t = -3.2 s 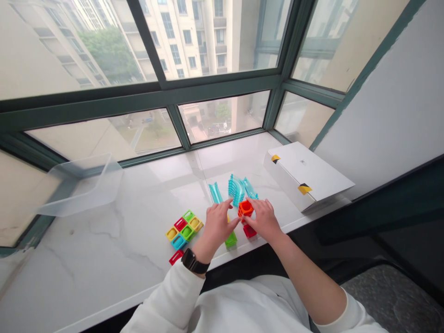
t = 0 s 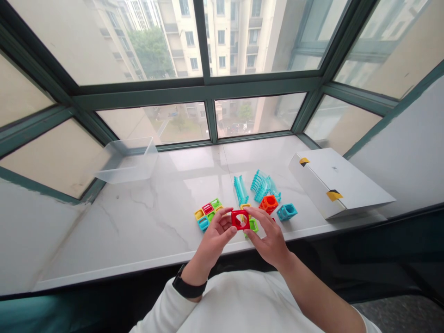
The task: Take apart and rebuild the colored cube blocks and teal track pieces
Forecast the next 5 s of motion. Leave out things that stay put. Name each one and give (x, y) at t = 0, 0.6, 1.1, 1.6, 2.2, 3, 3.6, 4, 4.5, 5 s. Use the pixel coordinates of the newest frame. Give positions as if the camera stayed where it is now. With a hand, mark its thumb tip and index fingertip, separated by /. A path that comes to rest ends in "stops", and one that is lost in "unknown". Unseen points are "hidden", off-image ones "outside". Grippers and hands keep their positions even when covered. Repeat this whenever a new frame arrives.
red cube block: (240, 219) (245, 218) (244, 218) (263, 219) (276, 220) (274, 220) stops
left hand: (236, 226)/(233, 210) (243, 226)/(237, 209) (248, 229)/(239, 211) (261, 228)/(256, 214) (273, 229)/(272, 217) (274, 228)/(270, 219) (275, 229)/(269, 220) (274, 228)/(268, 219) (273, 228)/(268, 219) (230, 214)/(230, 206)
right hand: (246, 228)/(246, 210) (252, 227)/(251, 211) (253, 229)/(245, 221) (260, 228)/(267, 207) (275, 231)/(287, 211) (268, 229)/(272, 219) stops

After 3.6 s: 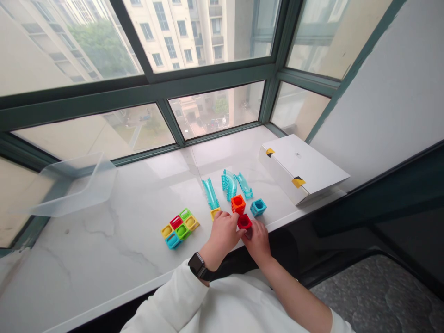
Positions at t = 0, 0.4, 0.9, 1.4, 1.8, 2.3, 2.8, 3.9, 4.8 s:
red cube block: (243, 222) (244, 222) (243, 222) (241, 225) (239, 227) (231, 234) stops
blue cube block: (172, 240) (172, 240) (172, 240) (172, 240) (172, 240) (172, 240) (178, 242) (190, 240) (187, 247)
red cube block: (176, 222) (176, 222) (176, 222) (176, 222) (176, 222) (176, 222) (173, 226) (166, 236) (141, 254)
green cube block: (185, 215) (185, 215) (185, 215) (185, 215) (185, 215) (185, 215) (181, 217) (167, 224) (154, 238)
green cube block: (182, 231) (182, 231) (182, 231) (182, 231) (182, 231) (182, 231) (182, 233) (181, 232) (170, 246)
yellow cube block: (191, 222) (191, 222) (191, 222) (191, 222) (191, 222) (191, 222) (189, 224) (177, 223) (167, 236)
left hand: (246, 231)/(240, 222) (246, 230)/(239, 222) (245, 230)/(239, 222) (194, 228)/(193, 219) (163, 250)/(161, 239) (170, 248)/(166, 236) (177, 249)/(176, 236) (183, 226)/(183, 215) (179, 233)/(181, 221)
right hand: (243, 230)/(247, 221) (241, 230)/(246, 222) (242, 229)/(247, 222) (240, 229)/(248, 221) (241, 230)/(249, 222) (253, 237)/(260, 223) (202, 247)/(193, 241) (194, 255)/(189, 246) (195, 253)/(193, 252)

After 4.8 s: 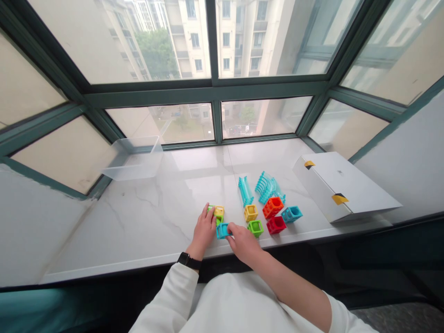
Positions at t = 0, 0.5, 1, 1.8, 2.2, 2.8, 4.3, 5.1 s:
blue cube block: (223, 230) (232, 215) (236, 217) (237, 217) (239, 212) (249, 202) (298, 197) (295, 207)
left hand: (213, 217)/(216, 208) (215, 218)/(215, 208) (228, 227)/(227, 214) (240, 224)/(240, 219) (235, 215)/(237, 215) (245, 204)/(248, 208) (298, 206)/(296, 193) (299, 210)/(292, 202)
right hand: (229, 237)/(228, 236) (235, 222)/(240, 223) (242, 219)/(239, 221) (245, 220)/(242, 224) (246, 221)/(241, 218) (256, 211)/(253, 208) (317, 207)/(320, 197) (285, 216)/(289, 205)

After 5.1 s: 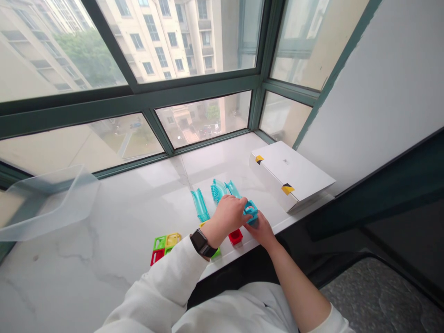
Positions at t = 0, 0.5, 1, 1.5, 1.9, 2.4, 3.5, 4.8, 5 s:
yellow cube block: (161, 273) (161, 273) (161, 273) (161, 273) (161, 273) (161, 273) (161, 273) (144, 276) (135, 277)
green cube block: (160, 243) (160, 243) (160, 243) (160, 243) (160, 243) (160, 243) (160, 243) (170, 243) (166, 248)
green cube block: (169, 252) (169, 252) (169, 252) (169, 252) (169, 252) (169, 252) (169, 252) (168, 268) (166, 271)
left hand: (251, 217)/(244, 209) (251, 219)/(247, 211) (252, 220)/(247, 213) (252, 221)/(246, 213) (252, 221)/(247, 214) (251, 221)/(246, 214) (155, 263)/(151, 251) (141, 288)/(137, 274) (130, 295)/(126, 277)
right hand: (245, 222)/(248, 209) (245, 221)/(247, 210) (246, 222)/(246, 211) (245, 222)/(246, 212) (246, 222)/(246, 213) (245, 222)/(246, 213) (259, 225)/(265, 207) (168, 284)/(163, 257) (166, 278)/(158, 259)

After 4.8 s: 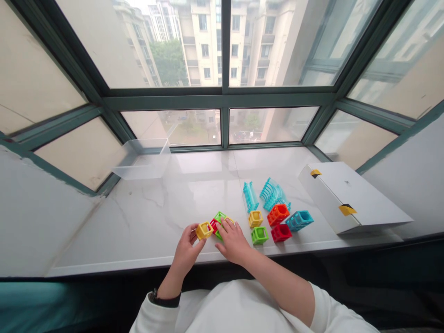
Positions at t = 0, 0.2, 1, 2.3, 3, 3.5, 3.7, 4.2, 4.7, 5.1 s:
yellow cube block: (204, 230) (207, 226) (240, 229) (257, 221) (270, 208) (257, 212) stops
left hand: (206, 237)/(200, 227) (208, 235)/(201, 223) (237, 238)/(230, 217) (249, 229)/(249, 214) (250, 220)/(248, 208) (254, 223)/(253, 210) (253, 222)/(254, 212) stops
right hand: (216, 246)/(215, 224) (219, 240)/(215, 223) (245, 237)/(246, 220) (263, 229)/(260, 213) (279, 212)/(270, 202) (262, 216)/(259, 207) stops

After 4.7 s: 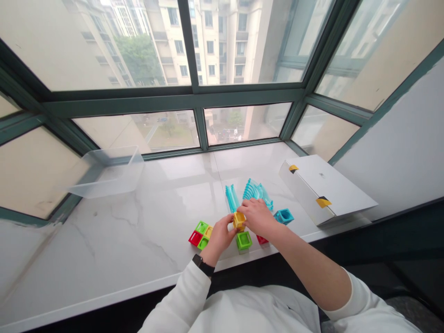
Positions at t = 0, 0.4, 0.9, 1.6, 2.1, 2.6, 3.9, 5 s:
red cube block: (196, 239) (196, 239) (196, 239) (196, 239) (197, 239) (195, 242) (212, 241) (236, 244)
green cube block: (202, 228) (202, 228) (202, 228) (202, 228) (201, 228) (200, 230) hidden (201, 237)
green cube block: (203, 243) (203, 243) (203, 243) (203, 243) (203, 246) (203, 245) (199, 257) hidden
left hand: (239, 229)/(240, 216) (239, 229)/(240, 217) (234, 228)/(234, 214) (185, 248)/(183, 238) (197, 251)/(200, 241) (195, 250)/(195, 245) (211, 255)/(203, 230) (236, 258)/(230, 233)
right hand: (243, 221)/(240, 215) (243, 222)/(240, 215) (243, 222)/(240, 215) (222, 240)/(215, 230) (207, 254)/(201, 234) (205, 253)/(202, 235) (221, 251)/(221, 223) (243, 252)/(240, 231)

